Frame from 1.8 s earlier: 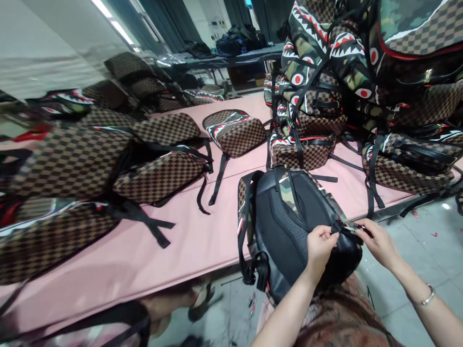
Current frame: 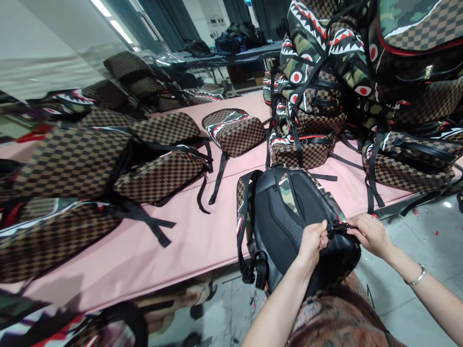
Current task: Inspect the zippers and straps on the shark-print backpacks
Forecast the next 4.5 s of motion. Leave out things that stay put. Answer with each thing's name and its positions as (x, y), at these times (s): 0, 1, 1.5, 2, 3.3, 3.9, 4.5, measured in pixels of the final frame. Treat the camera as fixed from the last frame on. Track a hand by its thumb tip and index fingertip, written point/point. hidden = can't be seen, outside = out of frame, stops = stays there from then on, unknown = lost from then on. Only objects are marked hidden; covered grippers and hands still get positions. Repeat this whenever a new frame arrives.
checkered camo shark-print backpack: (299, 230) (299, 230) (299, 230) (300, 230) (292, 236) (290, 238) (289, 240)
thread snips with red ribbon: (345, 227) (345, 225) (343, 227) (349, 222) (342, 239) (319, 251) (310, 252)
left hand: (329, 219)/(322, 234) (329, 219)/(323, 234) (329, 220)/(324, 234) (331, 223)/(326, 235) (261, 258)/(280, 245) (298, 258)/(303, 267) (303, 261)/(307, 268)
right hand: (348, 230)/(346, 228) (349, 229)/(346, 228) (345, 231)/(344, 227) (350, 223)/(347, 224) (329, 246)/(339, 252) (321, 256)/(317, 249) (317, 254)/(315, 253)

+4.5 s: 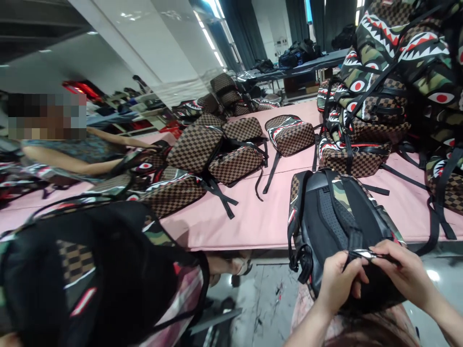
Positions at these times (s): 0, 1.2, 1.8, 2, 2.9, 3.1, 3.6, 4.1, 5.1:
checkered camo shark-print backpack: (345, 236) (349, 234) (348, 234) (344, 234) (330, 241) (328, 239) (325, 237) (322, 237) (312, 232)
thread snips with red ribbon: (366, 254) (372, 246) (370, 248) (378, 251) (313, 209) (314, 201) (322, 218) (319, 214) (306, 203)
left hand: (362, 259)/(364, 268) (351, 254)/(351, 252) (355, 256)/(355, 255) (351, 263)/(354, 271) (313, 226)/(311, 216) (311, 224)/(311, 215) (306, 223)/(308, 215) (303, 223)/(306, 217) (288, 232)/(292, 219)
right hand: (375, 258)/(372, 257) (376, 247)/(371, 246) (376, 250)/(372, 253) (385, 254)/(382, 255) (310, 211)/(316, 213) (306, 205)/(317, 211) (323, 222)/(328, 221) (317, 216)/(323, 217) (303, 210)/(307, 207)

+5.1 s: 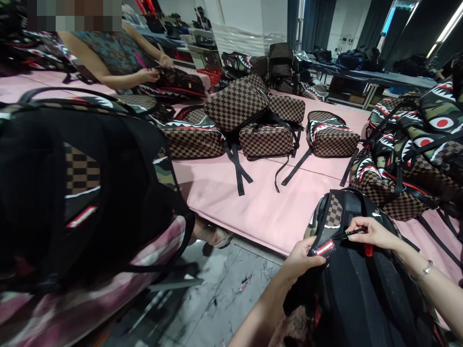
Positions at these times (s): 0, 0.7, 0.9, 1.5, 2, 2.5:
thread snips with red ribbon: (353, 233) (351, 231) (349, 231) (338, 239) (344, 226) (338, 234)
left hand: (329, 262)/(331, 244) (329, 258)/(331, 243) (329, 259)/(332, 244) (334, 262)/(332, 248) (326, 255)/(330, 233) (325, 257)/(330, 237)
right hand: (349, 240)/(349, 236) (347, 237)/(348, 235) (346, 239)/(347, 235) (333, 248)/(334, 245) (347, 232)/(344, 225) (340, 235)/(337, 230)

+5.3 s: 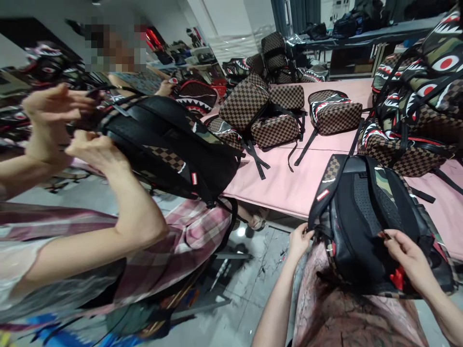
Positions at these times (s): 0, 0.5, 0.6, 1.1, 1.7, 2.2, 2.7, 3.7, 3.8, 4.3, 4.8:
checkered camo shark-print backpack: (373, 227) (374, 227) (375, 232) (376, 228) (382, 181) (402, 193) (402, 200) (446, 190) (447, 192) outside outside
thread snips with red ribbon: (387, 237) (450, 237) outside (451, 238) (416, 232) outside outside outside outside outside outside
left hand: (315, 232)/(313, 225) (296, 216)/(299, 210) (292, 216)/(298, 225) (334, 199)/(328, 196) (366, 161)/(358, 140) (367, 206)/(353, 183) unknown
right hand: (385, 241)/(381, 235) (429, 231)/(412, 234) (455, 223)/(439, 222) (439, 232)/(425, 230) (396, 239)/(411, 223) outside outside outside outside outside outside

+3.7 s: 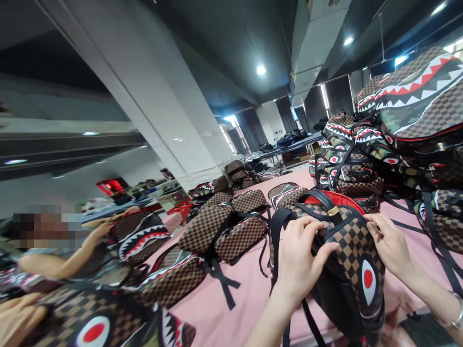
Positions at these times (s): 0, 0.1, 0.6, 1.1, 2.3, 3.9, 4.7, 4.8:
checkered camo shark-print backpack: (336, 262) (338, 263) (340, 266) (339, 264) (332, 258) (331, 270) (300, 268) (300, 269)
thread snips with red ribbon: (376, 227) (375, 230) (362, 240) (349, 238) (382, 298) (378, 284) (324, 233) (323, 239)
left hand: (329, 243)/(324, 229) (332, 237)/(327, 234) (327, 224)/(329, 232) (325, 225)/(328, 234) (345, 286)/(352, 285) (268, 231)/(272, 225) (315, 284)/(315, 290) (302, 279)/(302, 289)
right hand: (370, 227)/(361, 218) (373, 229)/(363, 218) (360, 244)/(360, 238) (354, 243)/(356, 243) (386, 295)/(377, 310) (364, 303)/(373, 272) (318, 238)/(320, 238) (309, 247)/(315, 246)

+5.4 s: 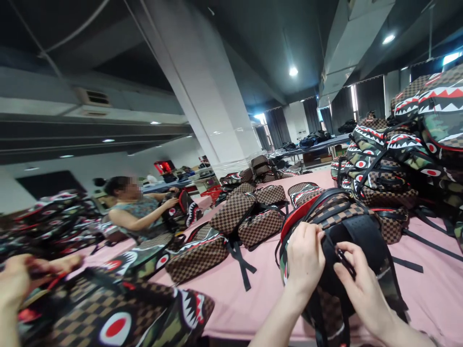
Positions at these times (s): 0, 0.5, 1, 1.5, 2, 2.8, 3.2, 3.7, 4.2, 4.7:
checkered camo shark-print backpack: (339, 265) (338, 264) (338, 262) (332, 264) (334, 264) (348, 269) (350, 272) (349, 273) (350, 275) (360, 270)
thread snips with red ribbon: (344, 260) (341, 241) (336, 238) (332, 248) (370, 224) (359, 251) (355, 253) (366, 240) (358, 252) (397, 260)
left hand: (317, 234)/(322, 237) (313, 232)/(316, 239) (317, 236)/(320, 244) (287, 234)/(289, 226) (316, 241)/(305, 222) (334, 246)/(334, 232) (338, 247)/(340, 249) (339, 245)/(334, 254) (340, 245)/(336, 254) (340, 234)/(342, 247)
right hand: (339, 262)/(338, 251) (345, 248)/(341, 247) (341, 243)/(340, 246) (329, 257)/(327, 234) (361, 238)/(357, 213) (376, 257)/(362, 252) (368, 259)/(347, 243) (379, 250)/(373, 240) (365, 257)/(371, 259) (394, 267)/(384, 249)

